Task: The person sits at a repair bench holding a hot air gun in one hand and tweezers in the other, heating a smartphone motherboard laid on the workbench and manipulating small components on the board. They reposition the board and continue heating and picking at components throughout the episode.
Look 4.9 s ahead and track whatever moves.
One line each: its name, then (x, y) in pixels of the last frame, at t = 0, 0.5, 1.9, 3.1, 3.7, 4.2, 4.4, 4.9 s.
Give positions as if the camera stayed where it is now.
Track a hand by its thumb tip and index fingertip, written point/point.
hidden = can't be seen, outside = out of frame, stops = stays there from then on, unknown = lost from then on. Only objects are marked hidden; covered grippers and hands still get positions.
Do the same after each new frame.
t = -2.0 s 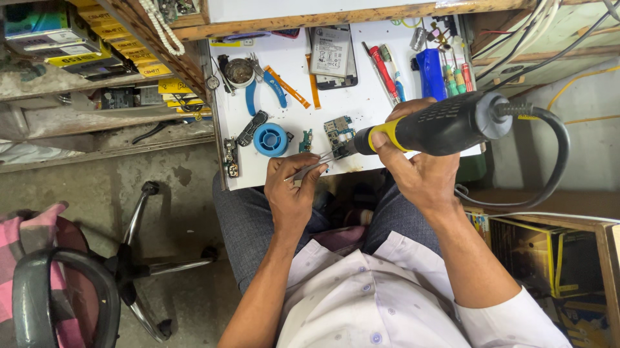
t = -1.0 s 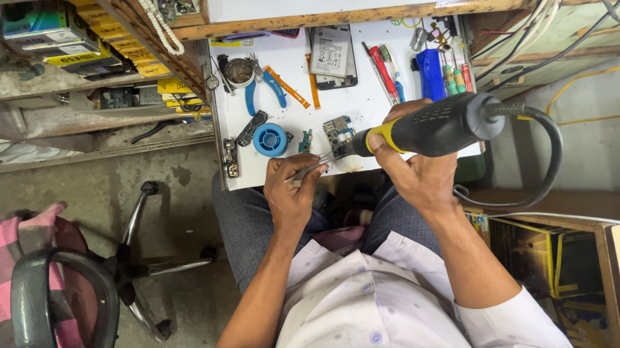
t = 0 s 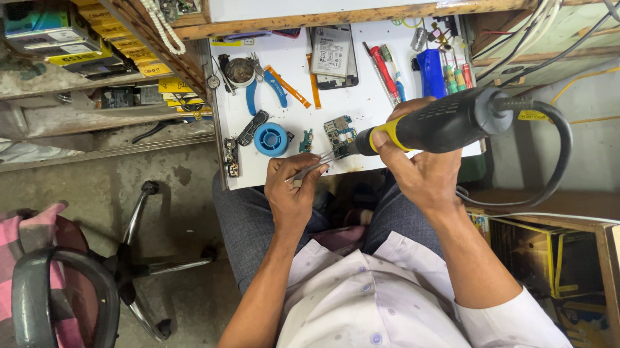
metal tweezers: (310, 168) (310, 168) (310, 168) (310, 167) (304, 169) (294, 168) stops
left hand: (325, 168)/(316, 163) (325, 167)/(316, 162) (325, 167)/(316, 162) (324, 167)/(314, 163) (320, 169)/(310, 163) (304, 170)/(292, 166) stops

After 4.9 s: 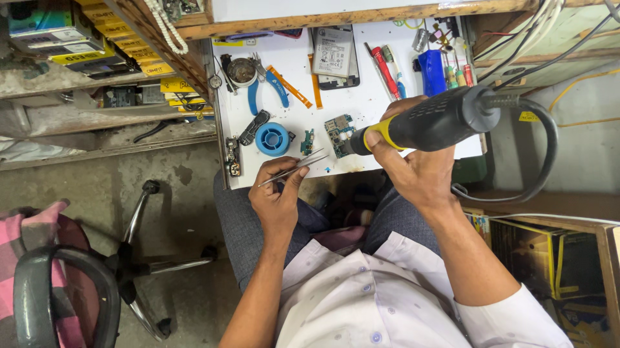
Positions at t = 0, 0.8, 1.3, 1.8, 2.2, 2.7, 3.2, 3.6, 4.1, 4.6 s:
metal tweezers: (294, 168) (295, 171) (294, 169) (298, 167) (285, 166) (309, 169) stops
left hand: (304, 169)/(294, 165) (304, 172)/(295, 167) (301, 171)/(294, 165) (306, 168)/(299, 165) (291, 168)/(282, 162) (321, 170)/(312, 166) (327, 168)/(318, 162) stops

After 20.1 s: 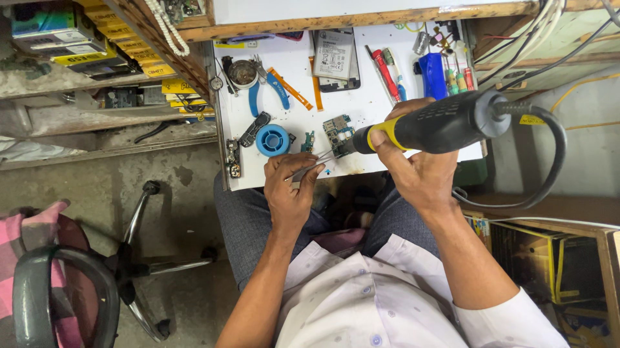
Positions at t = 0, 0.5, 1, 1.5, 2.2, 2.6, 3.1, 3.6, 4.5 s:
black and yellow hot air gun: (424, 128) (422, 128) (425, 127) (424, 128) (434, 131) (429, 129) (438, 121) (461, 99) (466, 98)
metal tweezers: (309, 166) (310, 166) (310, 166) (310, 166) (307, 168) (293, 180) (296, 174) (305, 161) (322, 151)
left hand: (323, 167)/(314, 164) (323, 167)/(314, 165) (324, 167)/(314, 165) (324, 167)/(315, 164) (313, 171)/(305, 169) (299, 182)/(290, 182) (297, 178)/(290, 174) (311, 161)/(299, 158) (333, 152)/(322, 147)
right hand: (374, 135)/(389, 125) (373, 135)/(387, 123) (374, 135)/(389, 123) (374, 136)/(389, 123) (382, 134)/(400, 121) (379, 134)/(393, 123) (388, 130)/(400, 119) (416, 110)/(431, 101) (417, 105)/(432, 100)

